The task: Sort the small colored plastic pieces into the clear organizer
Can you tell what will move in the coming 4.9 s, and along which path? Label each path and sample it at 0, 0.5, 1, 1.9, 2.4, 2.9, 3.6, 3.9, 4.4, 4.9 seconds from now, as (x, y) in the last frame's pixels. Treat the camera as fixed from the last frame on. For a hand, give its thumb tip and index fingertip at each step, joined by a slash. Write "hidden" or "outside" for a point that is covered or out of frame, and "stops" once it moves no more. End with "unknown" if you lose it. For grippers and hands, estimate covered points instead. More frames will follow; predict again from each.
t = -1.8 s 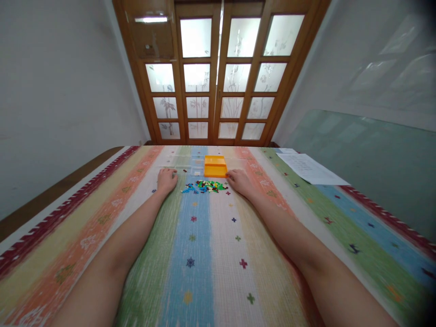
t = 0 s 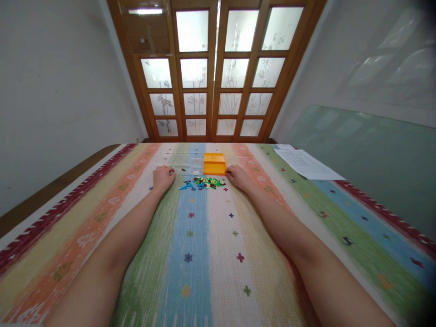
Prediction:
left hand: (175, 173)/(174, 173) (170, 173)/(173, 170) (176, 171)/(177, 168) (192, 181)/(194, 181) (195, 184)/(198, 184) (194, 183)/(196, 182) (193, 183)/(194, 184) (193, 180)/(193, 181) (193, 167)/(194, 166) (197, 184)/(198, 183)
right hand: (228, 174)/(225, 174) (229, 174)/(225, 173) (225, 179)/(224, 180) (223, 182)/(222, 184) (224, 176)/(223, 176) (223, 170)/(222, 167) (224, 170)/(222, 168) (223, 173)/(219, 172) (222, 175)/(218, 175) unknown

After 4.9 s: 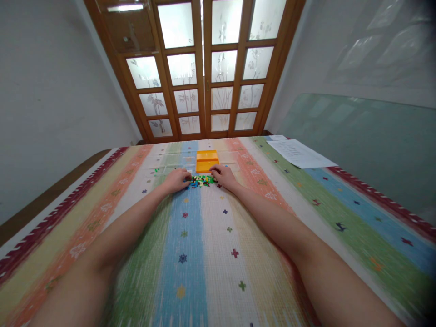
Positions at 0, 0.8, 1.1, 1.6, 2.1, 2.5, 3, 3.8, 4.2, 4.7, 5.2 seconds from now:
left hand: (190, 182)/(191, 182) (172, 171)/(173, 169) (157, 168)/(157, 166) (165, 171)/(166, 170) (178, 176)/(179, 175) (182, 178)/(184, 177) (182, 178)/(186, 178) (194, 190)/(200, 182) (192, 197)/(197, 187) (215, 212)/(222, 195) (224, 189)/(226, 178)

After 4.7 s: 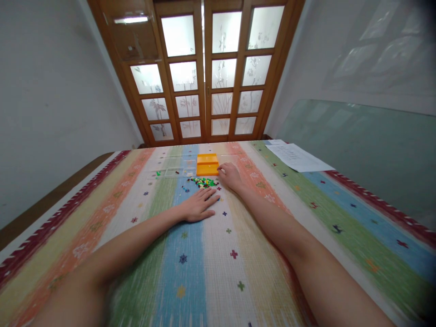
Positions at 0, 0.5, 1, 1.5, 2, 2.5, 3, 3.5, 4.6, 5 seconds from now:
pile of small colored plastic pieces: (204, 183) (196, 181) (206, 186) (193, 184) (187, 184) (186, 184) (186, 184) (187, 184) (186, 184) (183, 185)
left hand: (215, 214)/(222, 198) (223, 192)/(225, 181) (207, 191)/(212, 183) (196, 191)/(198, 182) (193, 187)/(194, 182) (194, 188)/(195, 182) (195, 187)/(198, 182) (197, 187)/(201, 182) (194, 184)/(197, 182) (193, 184)/(197, 181)
right hand: (221, 171)/(218, 171) (225, 166)/(222, 167) (214, 183)/(212, 180) (204, 194)/(200, 180) (200, 191)/(195, 182) (199, 189)/(194, 184) (199, 188)/(194, 183) (199, 187)/(195, 182) (202, 180)/(200, 182) (201, 183)/(198, 184)

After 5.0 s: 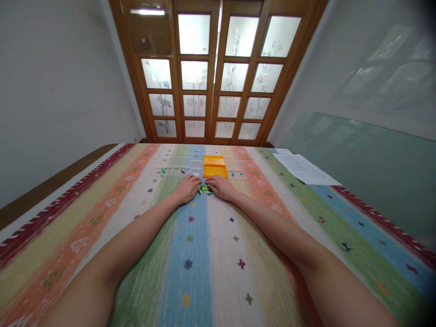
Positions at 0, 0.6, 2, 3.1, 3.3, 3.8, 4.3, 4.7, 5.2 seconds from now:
left hand: (200, 185)/(203, 183) (198, 186)/(201, 185) (159, 165)/(161, 164) (179, 175)/(183, 175) (185, 179)/(189, 180) (196, 188)/(199, 182) (196, 187)/(198, 185) (200, 194)/(204, 186) (198, 194)/(199, 183)
right hand: (208, 185)/(204, 185) (200, 170)/(196, 169) (215, 180)/(211, 180) (187, 198)/(187, 198) (200, 183)/(199, 183) (219, 169)/(216, 169) (214, 174)/(212, 176) (213, 197)/(209, 184) (211, 198)/(207, 183)

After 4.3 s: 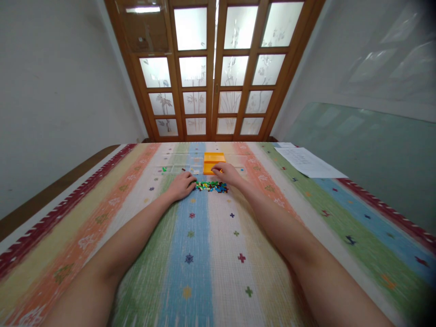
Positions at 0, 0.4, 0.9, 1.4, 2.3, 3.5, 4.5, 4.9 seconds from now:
left hand: (197, 184)/(198, 182) (201, 191)/(204, 182) (199, 191)/(199, 180) (206, 198)/(210, 185) (200, 189)/(202, 183) (201, 189)/(205, 186) (183, 180)/(189, 181) (184, 183)/(188, 182)
right hand: (214, 170)/(212, 173) (214, 194)/(209, 181) (211, 194)/(207, 180) (212, 195)/(209, 181) (222, 182)/(218, 181) (216, 192)/(211, 191) stops

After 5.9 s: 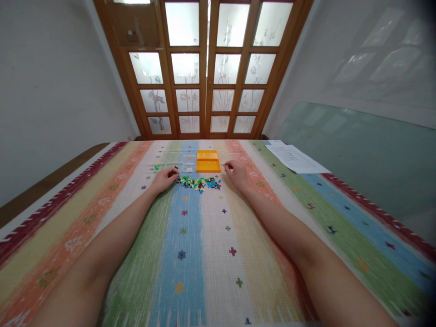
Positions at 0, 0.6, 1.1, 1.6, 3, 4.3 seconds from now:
pile of small colored plastic pieces: (200, 183) (200, 183) (200, 183) (200, 183) (200, 183) (190, 185)
left hand: (178, 177)/(179, 176) (176, 174)/(176, 172) (162, 169)/(163, 165) (163, 169)/(165, 165) (168, 167)/(168, 167) (189, 182)/(193, 182)
right hand: (226, 167)/(224, 168) (232, 165)/(231, 165) (228, 166)/(227, 167) (227, 167)/(225, 167) (223, 171)/(220, 170) (199, 190)/(193, 185)

